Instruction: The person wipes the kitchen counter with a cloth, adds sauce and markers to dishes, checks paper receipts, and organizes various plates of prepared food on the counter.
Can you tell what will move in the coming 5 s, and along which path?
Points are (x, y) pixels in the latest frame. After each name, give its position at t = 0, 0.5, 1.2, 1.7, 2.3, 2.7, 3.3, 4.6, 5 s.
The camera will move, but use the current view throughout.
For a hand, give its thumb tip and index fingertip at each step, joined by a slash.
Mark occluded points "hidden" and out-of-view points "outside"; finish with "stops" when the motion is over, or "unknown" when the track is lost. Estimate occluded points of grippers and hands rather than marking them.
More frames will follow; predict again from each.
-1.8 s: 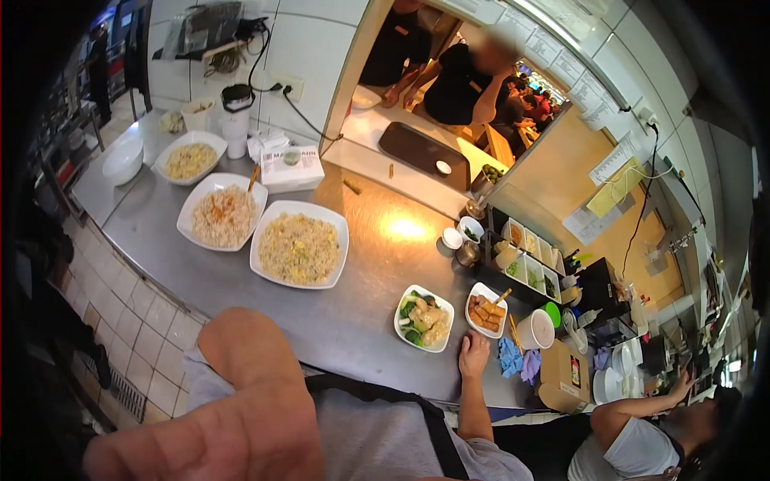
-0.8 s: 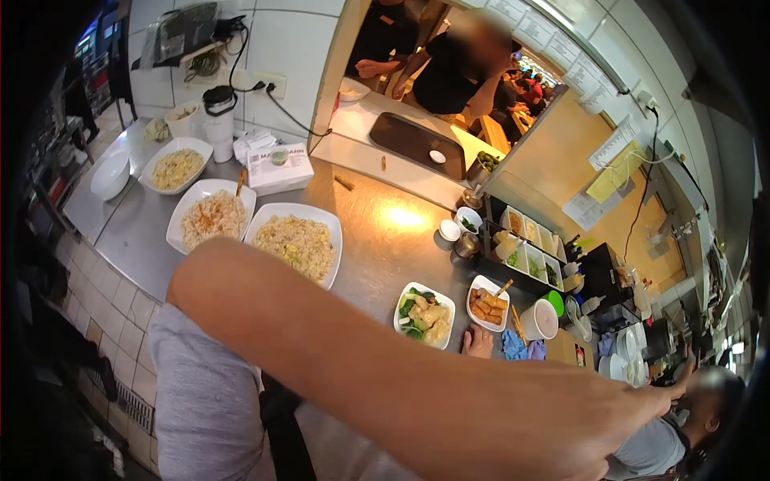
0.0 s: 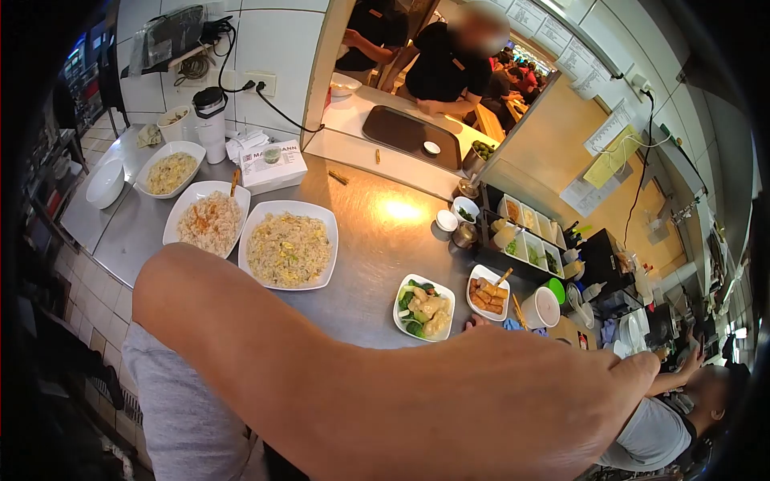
white plate of rice with orange garlic topping: (207, 220) (207, 220) (207, 220) (207, 220) (205, 227) (177, 253) (199, 234) (203, 230) (204, 229)
left hand: (548, 438)/(561, 416) (418, 359)/(451, 333) (269, 281)/(274, 283) (261, 282)/(269, 283) (191, 247)/(200, 246) (162, 281)/(171, 275) (167, 265)/(175, 268) (164, 258)/(174, 263) (164, 258)/(175, 265)
right hand: (470, 324)/(476, 316) (470, 324)/(475, 317) (469, 322)/(473, 316) (469, 324)/(472, 317) (468, 322)/(473, 316) (472, 324)/(476, 319) (489, 335)/(494, 327) (496, 329)/(505, 322) (496, 329)/(505, 322)

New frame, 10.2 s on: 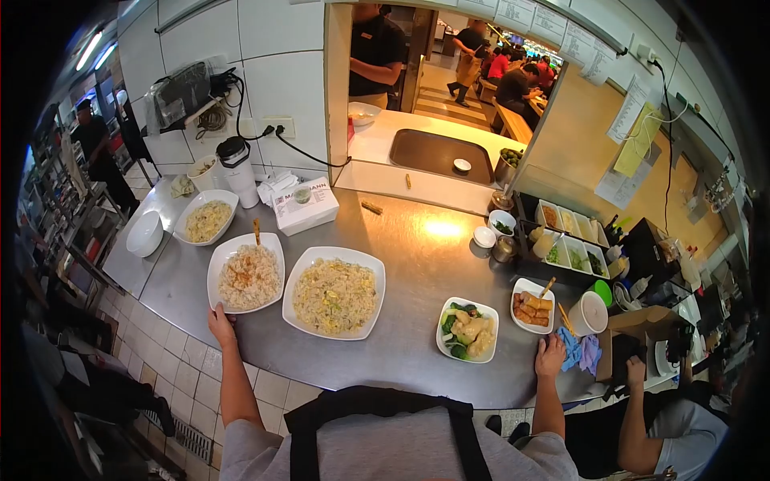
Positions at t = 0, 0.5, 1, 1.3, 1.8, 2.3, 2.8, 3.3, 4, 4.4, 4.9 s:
yellow pencil: (565, 320) (565, 320) (565, 320) (565, 320) (565, 320) (563, 320) (578, 238) (547, 40) (549, 30) (549, 26) (527, 24)
left hand: (217, 303)/(222, 304) (218, 303)/(222, 304) (218, 301)/(225, 304) (228, 308)/(236, 306) (230, 326)/(238, 323) (272, 346)/(266, 340) (289, 345)/(281, 333) stops
right hand: (543, 342)/(552, 334) (543, 340)/(553, 333) (545, 341)/(552, 335) (549, 345)/(549, 342) (556, 341)/(559, 333) (574, 335)/(575, 334) (568, 214)/(572, 218) (535, 19)/(533, 21) (540, 31)/(545, 25) (543, 16)/(541, 12) (511, 8)/(512, 7)

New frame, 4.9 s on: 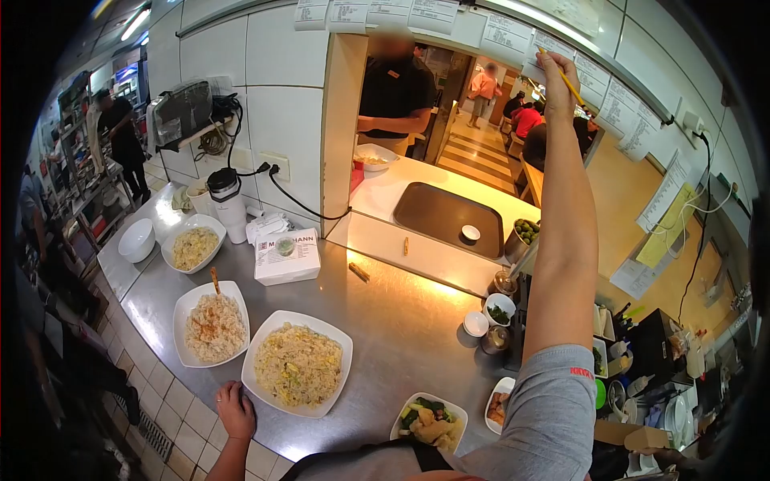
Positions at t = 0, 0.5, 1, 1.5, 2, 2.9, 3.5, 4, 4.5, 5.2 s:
large white plate of egg fried rice: (297, 364) (297, 364) (297, 364) (297, 364) (297, 364) (298, 363) (307, 355) (311, 358) (320, 365) (311, 332)
yellow pencil: (563, 78) (557, 75) (586, 103) (537, 458) (525, 462) (530, 448) (527, 449) (526, 449) (528, 447) (531, 445)
left hand: (243, 401)/(239, 386) (242, 400)/(238, 386) (242, 401)/(237, 387) (221, 393)/(215, 380) (217, 389)/(214, 378) (247, 383)/(255, 382) (262, 370)/(265, 364) (263, 370)/(267, 359) (266, 363)/(266, 344) (273, 360)/(269, 346)
right hand: (545, 55)/(546, 54) (538, 59)/(540, 58) (567, 73)/(560, 73) (530, 446)/(531, 444) (526, 459)/(539, 449) (529, 449)/(538, 441) (530, 449)/(540, 442) (526, 450)/(535, 440) (529, 447)/(537, 437) (526, 443)/(538, 434)

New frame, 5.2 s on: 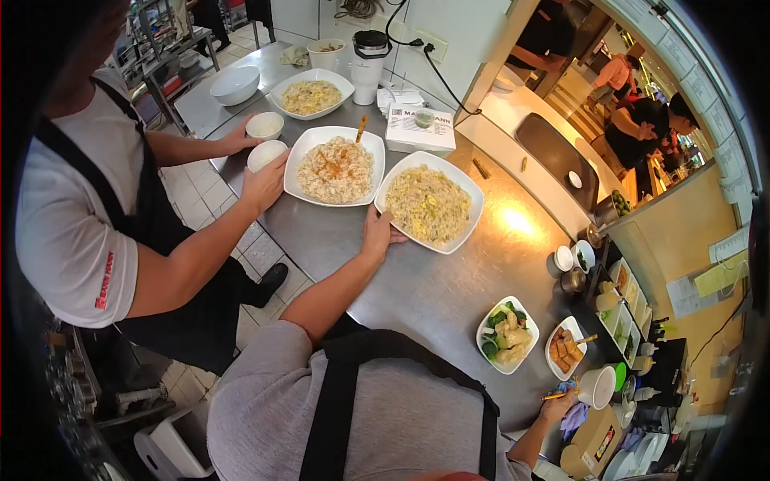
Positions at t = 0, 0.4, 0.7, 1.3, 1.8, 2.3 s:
left hand: (391, 214)/(386, 200) (379, 209)/(376, 205) (332, 200)/(331, 199) (322, 194)/(327, 194) (324, 186)/(325, 185) (322, 185)/(325, 186)

